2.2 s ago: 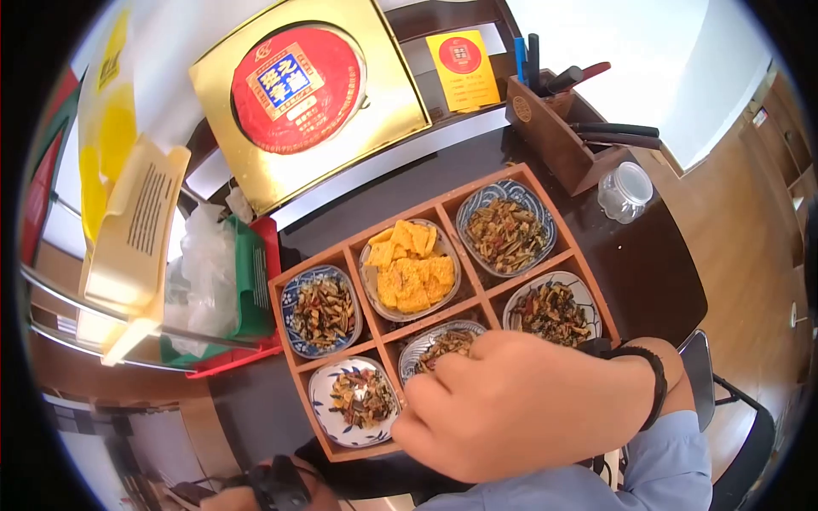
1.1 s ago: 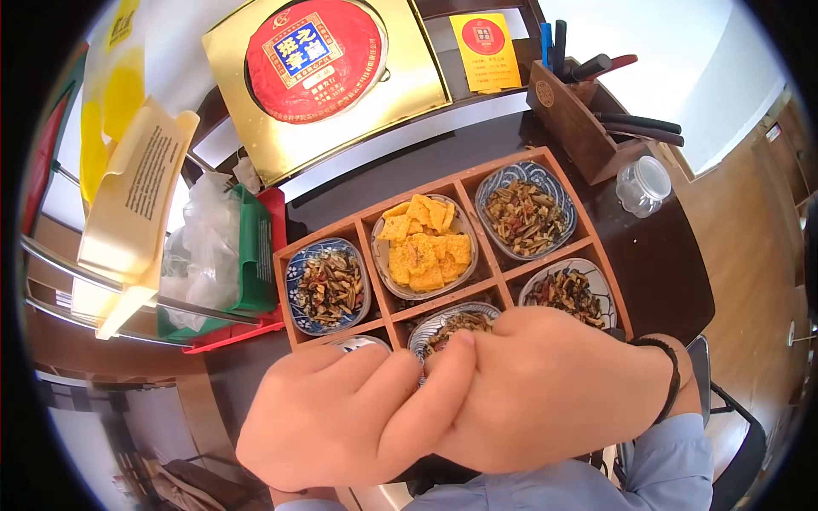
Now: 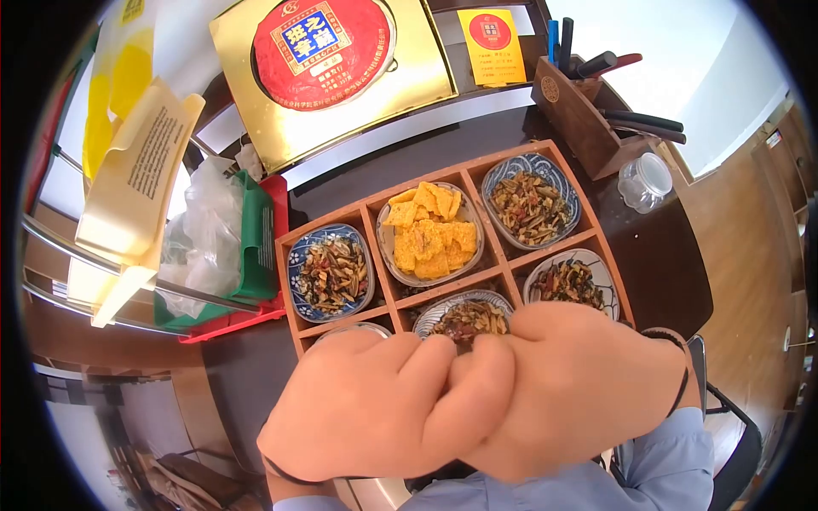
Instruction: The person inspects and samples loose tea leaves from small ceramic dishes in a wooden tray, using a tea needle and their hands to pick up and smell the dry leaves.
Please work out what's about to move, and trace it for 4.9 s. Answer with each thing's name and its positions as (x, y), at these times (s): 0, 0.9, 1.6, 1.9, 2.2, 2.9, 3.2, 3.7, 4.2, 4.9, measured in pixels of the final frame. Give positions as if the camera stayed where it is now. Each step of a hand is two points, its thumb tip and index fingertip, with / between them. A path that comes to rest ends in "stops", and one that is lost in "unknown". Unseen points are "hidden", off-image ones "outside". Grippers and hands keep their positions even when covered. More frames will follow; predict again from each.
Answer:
left hand: (442, 375)/(475, 333) (451, 364)/(478, 323) (469, 364)/(497, 303) (470, 366)/(495, 300) (474, 370)/(499, 306) (474, 382)/(493, 318) (486, 398)/(506, 323) (477, 384)/(485, 317) (448, 371)/(468, 308) (463, 370)/(461, 314)
right hand: (461, 406)/(450, 390) (480, 390)/(477, 377) (501, 379)/(510, 373) (507, 375)/(513, 370) (503, 380)/(514, 374) (491, 387)/(509, 374) (501, 406)/(509, 387) (498, 412)/(511, 391) (482, 383)/(497, 373) (489, 363)/(493, 359)

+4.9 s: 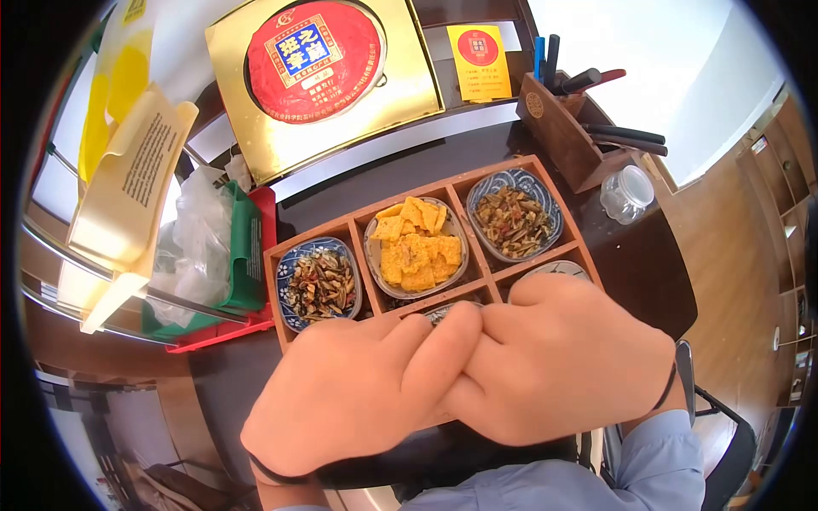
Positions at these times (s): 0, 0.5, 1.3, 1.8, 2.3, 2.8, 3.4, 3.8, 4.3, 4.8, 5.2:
left hand: (451, 377)/(447, 323) (459, 384)/(452, 321) (436, 374)/(453, 311) (444, 391)/(451, 326) (440, 380)/(448, 324) (429, 373)/(440, 313) (435, 381)/(431, 332) (451, 390)/(443, 327) (447, 381)/(452, 305) (452, 386)/(459, 305) (459, 386)/(469, 315)
right hand: (475, 371)/(479, 366) (480, 382)/(487, 380) (491, 379)/(487, 374) (466, 387)/(476, 377) (471, 392)/(467, 380) (457, 380)/(453, 364) (454, 381)/(465, 365) (462, 381)/(476, 369) (467, 379)/(478, 371) (467, 378)/(483, 366) (487, 385)/(502, 377)

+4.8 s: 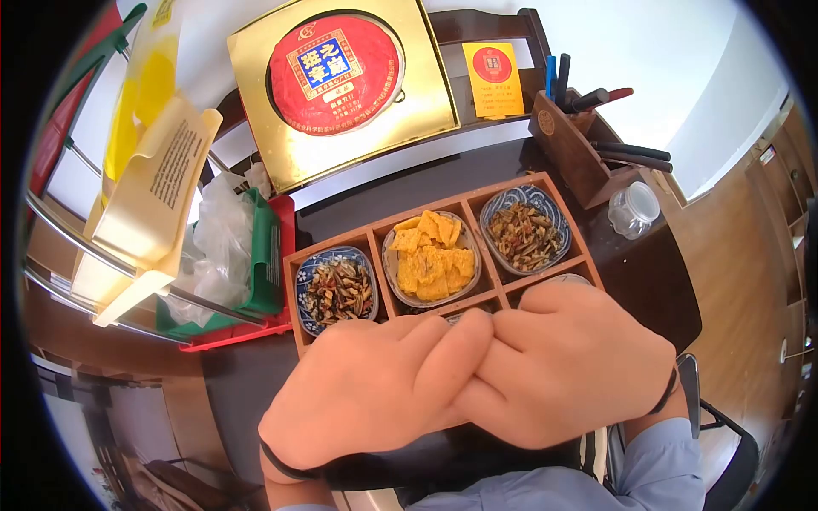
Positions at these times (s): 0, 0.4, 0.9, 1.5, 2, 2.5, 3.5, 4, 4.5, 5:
left hand: (463, 387)/(473, 312) (470, 388)/(481, 322) (461, 377)/(469, 322) (454, 373)/(465, 309) (460, 382)/(472, 322) (454, 378)/(463, 322) (426, 377)/(420, 342) (419, 414)/(398, 388) (443, 425)/(481, 374) (419, 381)/(449, 289)
right hand: (478, 379)/(492, 369) (495, 387)/(510, 379) (488, 373)/(500, 366) (484, 377)/(495, 367) (494, 383)/(501, 374) (493, 385)/(501, 378) (483, 372)/(488, 360) (476, 386)/(458, 372) (487, 388)/(486, 368) (511, 371)/(510, 359)

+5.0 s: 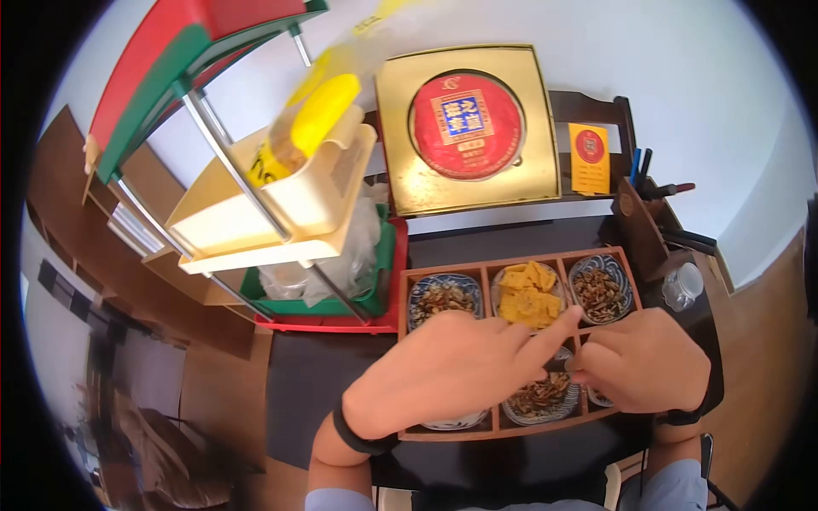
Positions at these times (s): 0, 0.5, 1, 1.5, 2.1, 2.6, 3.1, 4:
black tea brush with gold band: (561, 364) (557, 375) hidden hidden (561, 369) (544, 374) (540, 382) (552, 391)
left hand: (531, 372)/(571, 306) (501, 368)/(548, 321) (490, 374)/(557, 329) (477, 376)/(541, 334) (488, 372)/(535, 327) (489, 388)/(560, 344) (517, 383)/(588, 381) (507, 384)/(588, 377)
right hand: (589, 376)/(594, 362) (576, 398)/(583, 385) (588, 386)/(590, 370) (572, 387)/(572, 379) (575, 388)/(585, 379) (563, 388)/(564, 377) (557, 404)/(555, 390) (565, 413)/(571, 399)

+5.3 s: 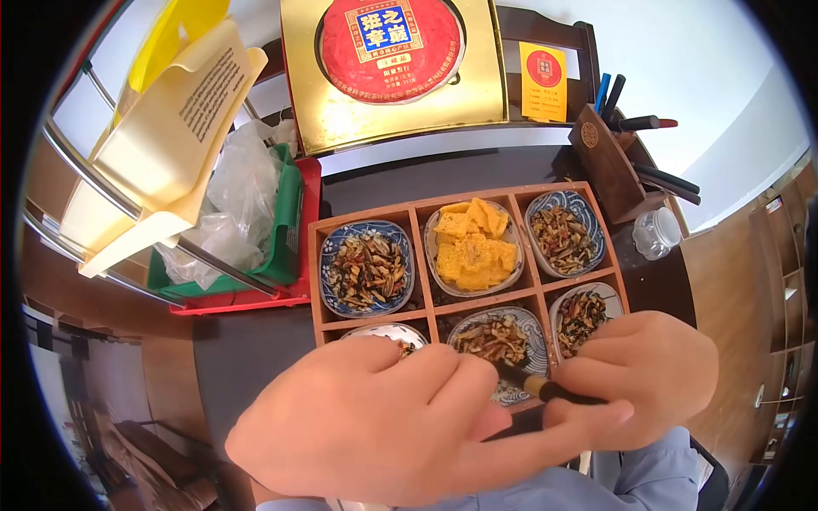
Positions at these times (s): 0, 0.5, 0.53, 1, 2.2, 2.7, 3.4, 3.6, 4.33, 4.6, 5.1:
black tea brush with gold band: (537, 386) (521, 389) (516, 389) (526, 382) (520, 393) (537, 370) (546, 355) (657, 323) (643, 309) (617, 309) (633, 309)
left hand: (472, 393)/(581, 403) (488, 406)/(588, 407) (488, 405)/(587, 405) (474, 397)/(592, 395) (493, 402)/(602, 412) (497, 400)/(600, 413) (454, 384)/(572, 351) (429, 370)/(534, 317) (425, 382)/(505, 323) (425, 378)/(505, 320) (400, 385)/(493, 315)
right hand: (554, 414)/(559, 405) (545, 409)/(546, 408) (541, 410)/(545, 408) (549, 410)/(548, 406) (538, 415)/(537, 407) (559, 407)/(562, 395) (597, 388)/(612, 375) (672, 359)/(691, 333) (656, 327)/(670, 307) (631, 316)/(644, 298) (642, 319)/(660, 302)

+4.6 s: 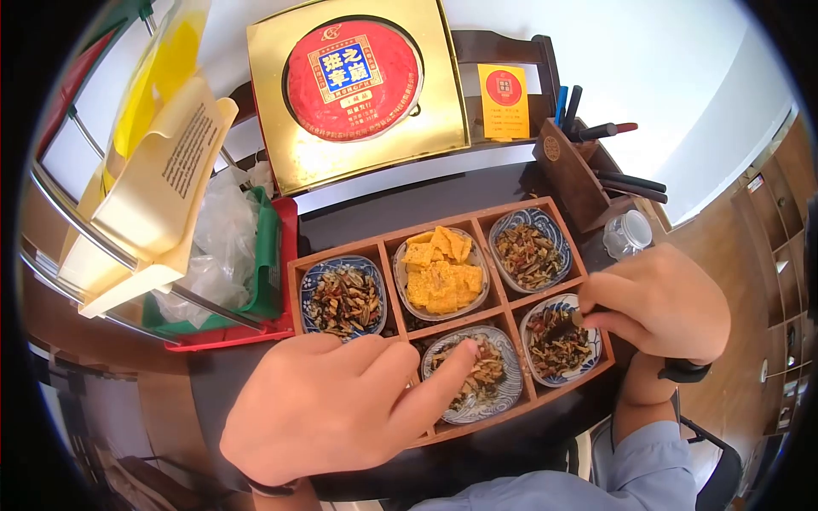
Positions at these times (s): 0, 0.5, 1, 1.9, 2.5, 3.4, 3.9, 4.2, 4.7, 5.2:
black tea brush with gold band: (576, 319) (591, 318) (571, 317) (599, 314) hidden hidden (583, 308) hidden hidden hidden
left hand: (392, 397)/(456, 342) (370, 403)/(441, 339) (366, 391)/(423, 337) (381, 398)/(432, 349) (388, 393)/(453, 346) (376, 390)/(444, 339) (380, 377)/(429, 325) (395, 360)/(430, 321) (375, 362)/(430, 316) (413, 356)/(427, 329)
right hand: (592, 325)/(602, 306) (601, 327)/(618, 309) (591, 324)/(611, 302) (610, 325)/(616, 302) (592, 318)/(582, 297) (580, 310)/(581, 288) (605, 313)/(611, 290) (593, 317)/(579, 301) (604, 328)/(588, 312) (593, 328)/(566, 304)

